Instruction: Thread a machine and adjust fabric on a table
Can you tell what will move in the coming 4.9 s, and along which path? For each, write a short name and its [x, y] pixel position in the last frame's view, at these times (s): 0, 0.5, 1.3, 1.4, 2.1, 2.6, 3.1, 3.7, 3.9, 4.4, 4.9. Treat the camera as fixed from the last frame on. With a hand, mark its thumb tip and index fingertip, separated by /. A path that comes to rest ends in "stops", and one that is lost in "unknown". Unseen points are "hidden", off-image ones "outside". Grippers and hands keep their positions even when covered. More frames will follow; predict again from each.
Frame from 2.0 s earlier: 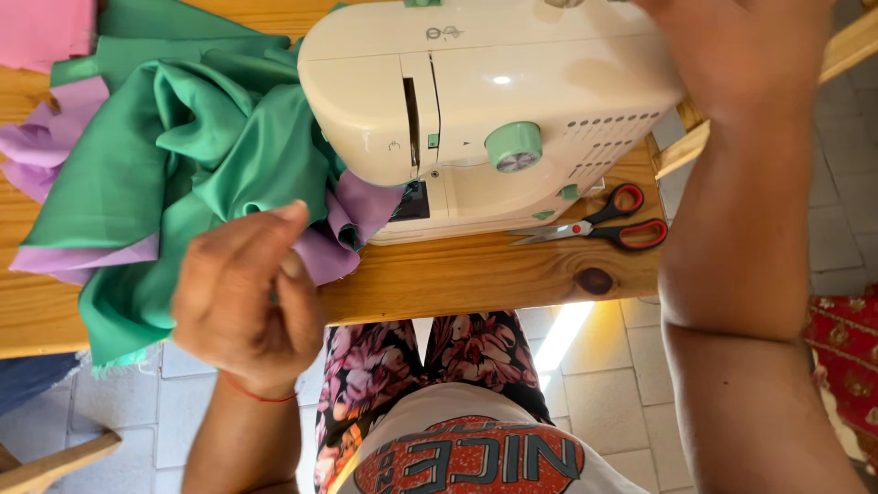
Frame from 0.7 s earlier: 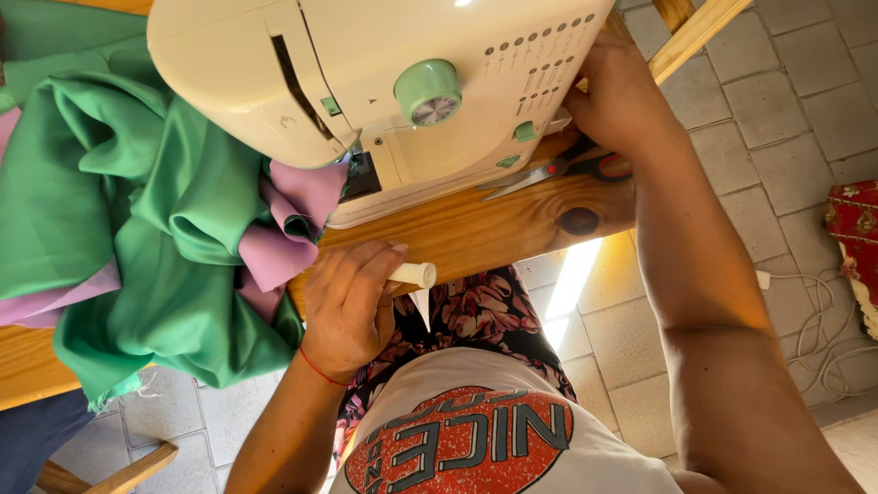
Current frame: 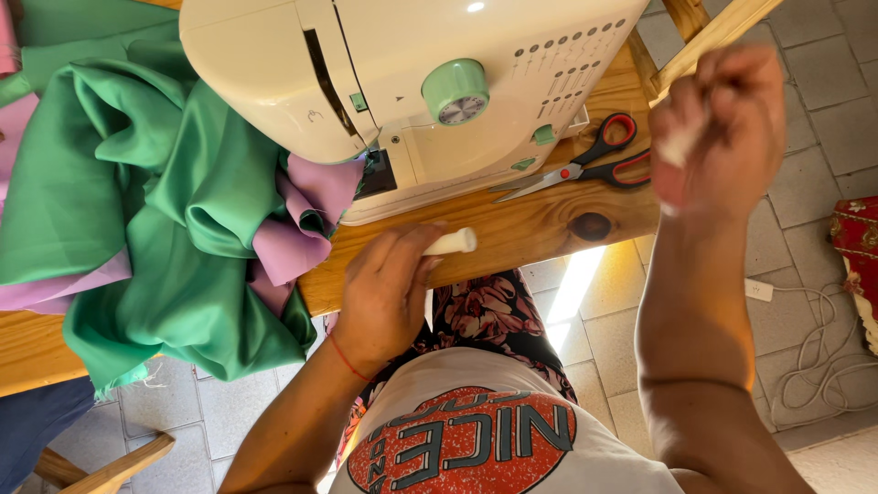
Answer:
white thread spool: [449, 243] [633, 98] [580, 119] stops
white thread spool: [680, 140] [663, 146] [639, 155] [636, 154] [494, 225] [509, 166] [507, 178] [614, 59] outside outside outside
left hand: [427, 258]/[441, 230] [513, 263]/[494, 197] [468, 262]/[468, 231] [478, 261]/[471, 224] [477, 247]/[481, 215] [441, 218]/[419, 197] [443, 204]/[445, 190] [349, 75]/[346, 78] [371, 48]/[369, 65] outside outside
right hand: [714, 101]/[723, 81] [639, 110]/[645, 88] [646, 97]/[670, 51] [740, 128]/[678, 53] [511, 228]/[517, 195] [543, 190]/[546, 143] [541, 197]/[533, 158] [664, 76]/[688, 24] outside outside outside

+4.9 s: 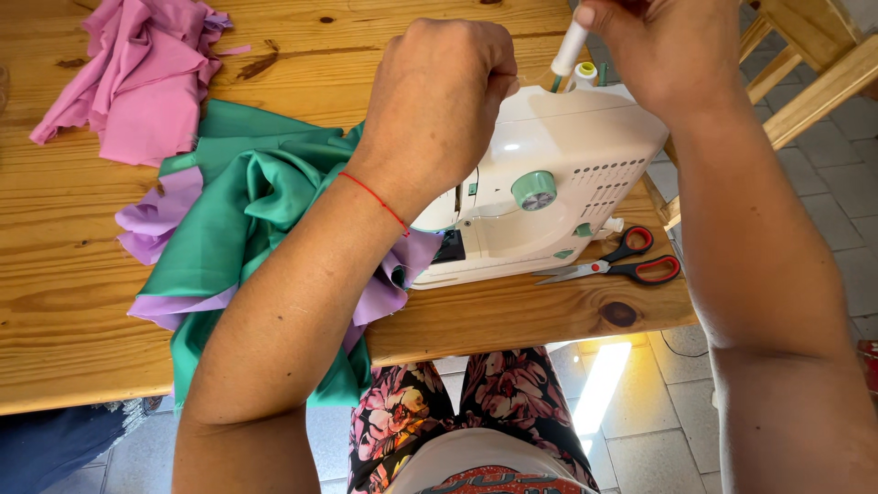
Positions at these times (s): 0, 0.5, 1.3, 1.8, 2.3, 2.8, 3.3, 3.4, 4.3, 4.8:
white thread spool: [572, 44] [560, 65] hidden hidden hidden hidden hidden hidden hidden hidden
white thread strand: hidden hidden hidden hidden [500, 92] [477, 79] [478, 89] [476, 88] hidden hidden
left hand: [467, 94]/[494, 100] [470, 96]/[489, 105] [512, 142]/[483, 132] [525, 116]/[514, 128] [487, 80]/[460, 110] [453, 70]/[458, 72] [449, 81]/[454, 81] [448, 81]/[454, 81] [412, 99]/[459, 90] [445, 113]/[466, 97]
right hand: [584, 10]/[604, 25] [559, 57]/[555, 5] [529, 75]/[514, 47] [520, 113]/[479, 18] [494, 94]/[504, 89] [492, 80]/[490, 79] [499, 83]/[496, 84] [496, 85]/[493, 83] [478, 92]/[474, 85] [479, 92]/[473, 87]

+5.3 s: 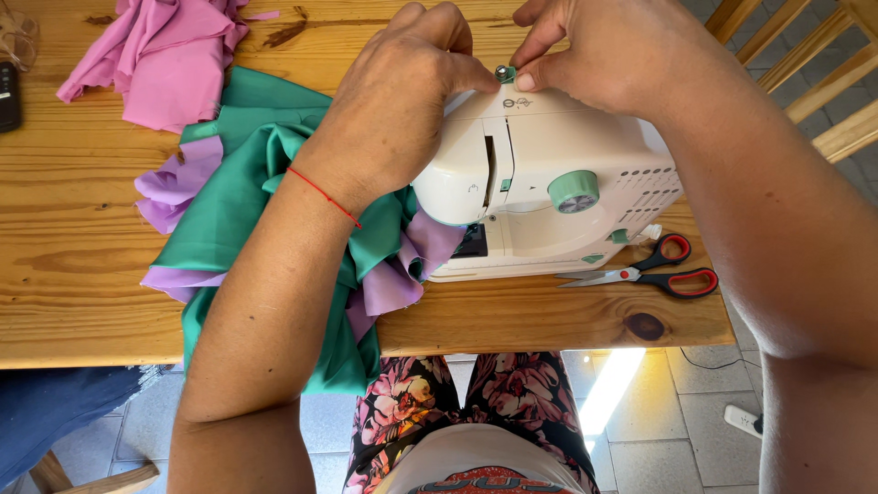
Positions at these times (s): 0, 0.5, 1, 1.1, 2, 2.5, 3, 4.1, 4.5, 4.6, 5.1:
white thread strand: hidden hidden hidden hidden [482, 58] [479, 27] [479, 73] [518, 252] [506, 289] [503, 288] [478, 291]
left hand: [464, 95]/[502, 90] [466, 94]/[472, 74] [451, 68]/[454, 73] [441, 70]/[449, 74] [456, 34]/[448, 51] outside/[491, 10] outside/[441, 42] [513, 335]/[521, 345] [501, 331]/[507, 346] [497, 328]/[502, 343] [480, 341]/[480, 356]
right hand: [519, 79]/[514, 66] [547, 53]/[552, 26] [546, 59]/[547, 31] [547, 59]/[542, 29] [534, 58]/[527, 33] [526, 70]/[516, 70] [528, 69]/[520, 77] [523, 247]/[511, 243] [500, 226]/[492, 229] [497, 223]/[491, 228] [484, 226]/[490, 238]

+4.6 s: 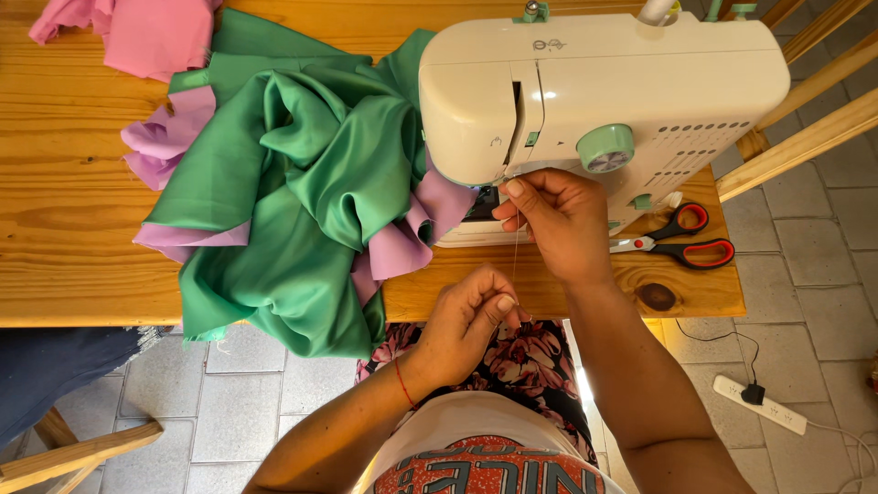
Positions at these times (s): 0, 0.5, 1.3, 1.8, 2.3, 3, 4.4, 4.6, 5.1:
white thread strand: [516, 251] [490, 254] hidden hidden hidden hidden hidden hidden hidden
left hand: [508, 293]/[513, 308] [492, 305]/[491, 320] [401, 199]/[396, 212] [492, 30]/[476, 64] [539, 36]/[525, 52] [551, 38]/[536, 64] [554, 15]/[530, 67] [569, 32]/[542, 72] [594, 41]/[560, 88]
right hand: [512, 182]/[505, 188] [498, 186]/[503, 199] [613, 209]/[609, 214] [808, 80]/[791, 26] [779, 98]/[758, 54] [766, 107]/[756, 53] [781, 90]/[745, 60] [833, 101]/[862, 44] [567, 127]/[576, 173]

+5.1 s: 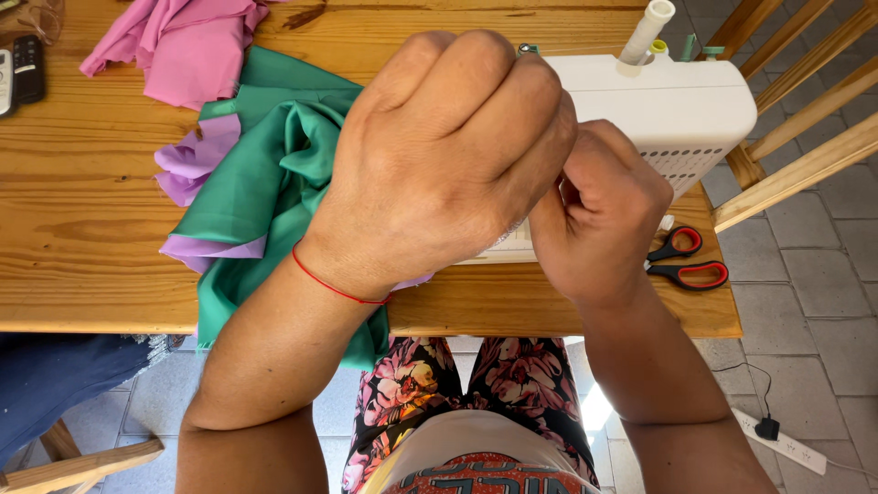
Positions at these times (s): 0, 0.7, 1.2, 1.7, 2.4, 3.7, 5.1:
white thread strand: hidden hidden hidden [461, 276] [524, 240] [517, 233] [522, 131]
left hand: [560, 82]/[539, 118] [457, 157]/[460, 183] [436, 270]/[439, 271] [447, 239]/[461, 237] [496, 246]/[499, 251] [507, 224]/[505, 236] [506, 129]/[507, 110]
right hand: [554, 153]/[563, 192] [578, 119]/[574, 116] [609, 192]/[601, 191] [602, 262]/[609, 201] [555, 244]/[547, 226] [518, 246]/[530, 220] [542, 121]/[535, 126]

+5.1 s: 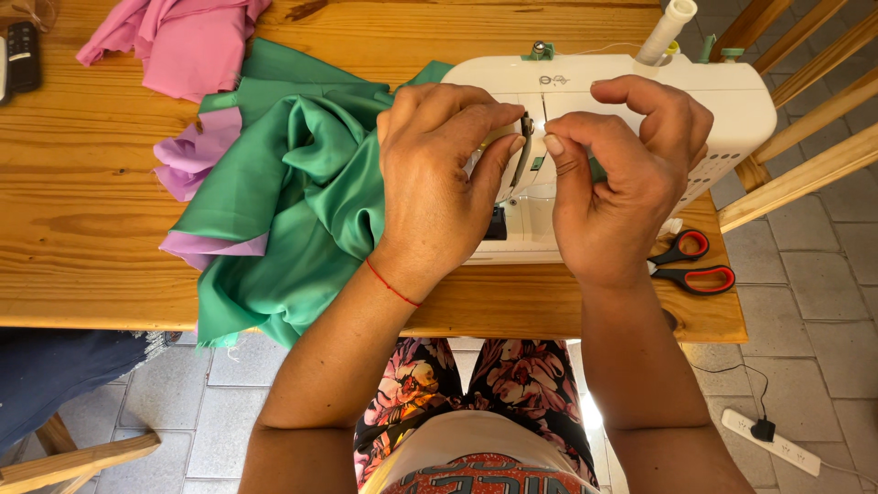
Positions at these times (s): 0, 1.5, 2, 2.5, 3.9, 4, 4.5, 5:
white thread strand: [536, 133] [397, 173] [435, 239] [332, 231] [511, 197] stops
left hand: [519, 130]/[520, 110] [246, 142]/[247, 144] [360, 245]/[368, 249] [122, 315]/[140, 308] [463, 245]/[505, 209] [465, 243]/[505, 212] [464, 239]/[499, 210] [466, 240]/[499, 208]
right hand: [559, 124]/[549, 128] [605, 170]/[597, 148] [529, 233]/[514, 207] [494, 237]/[470, 215] [510, 229]/[505, 239] [510, 224]/[507, 242] [509, 215]/[503, 233] [510, 217]/[501, 231]

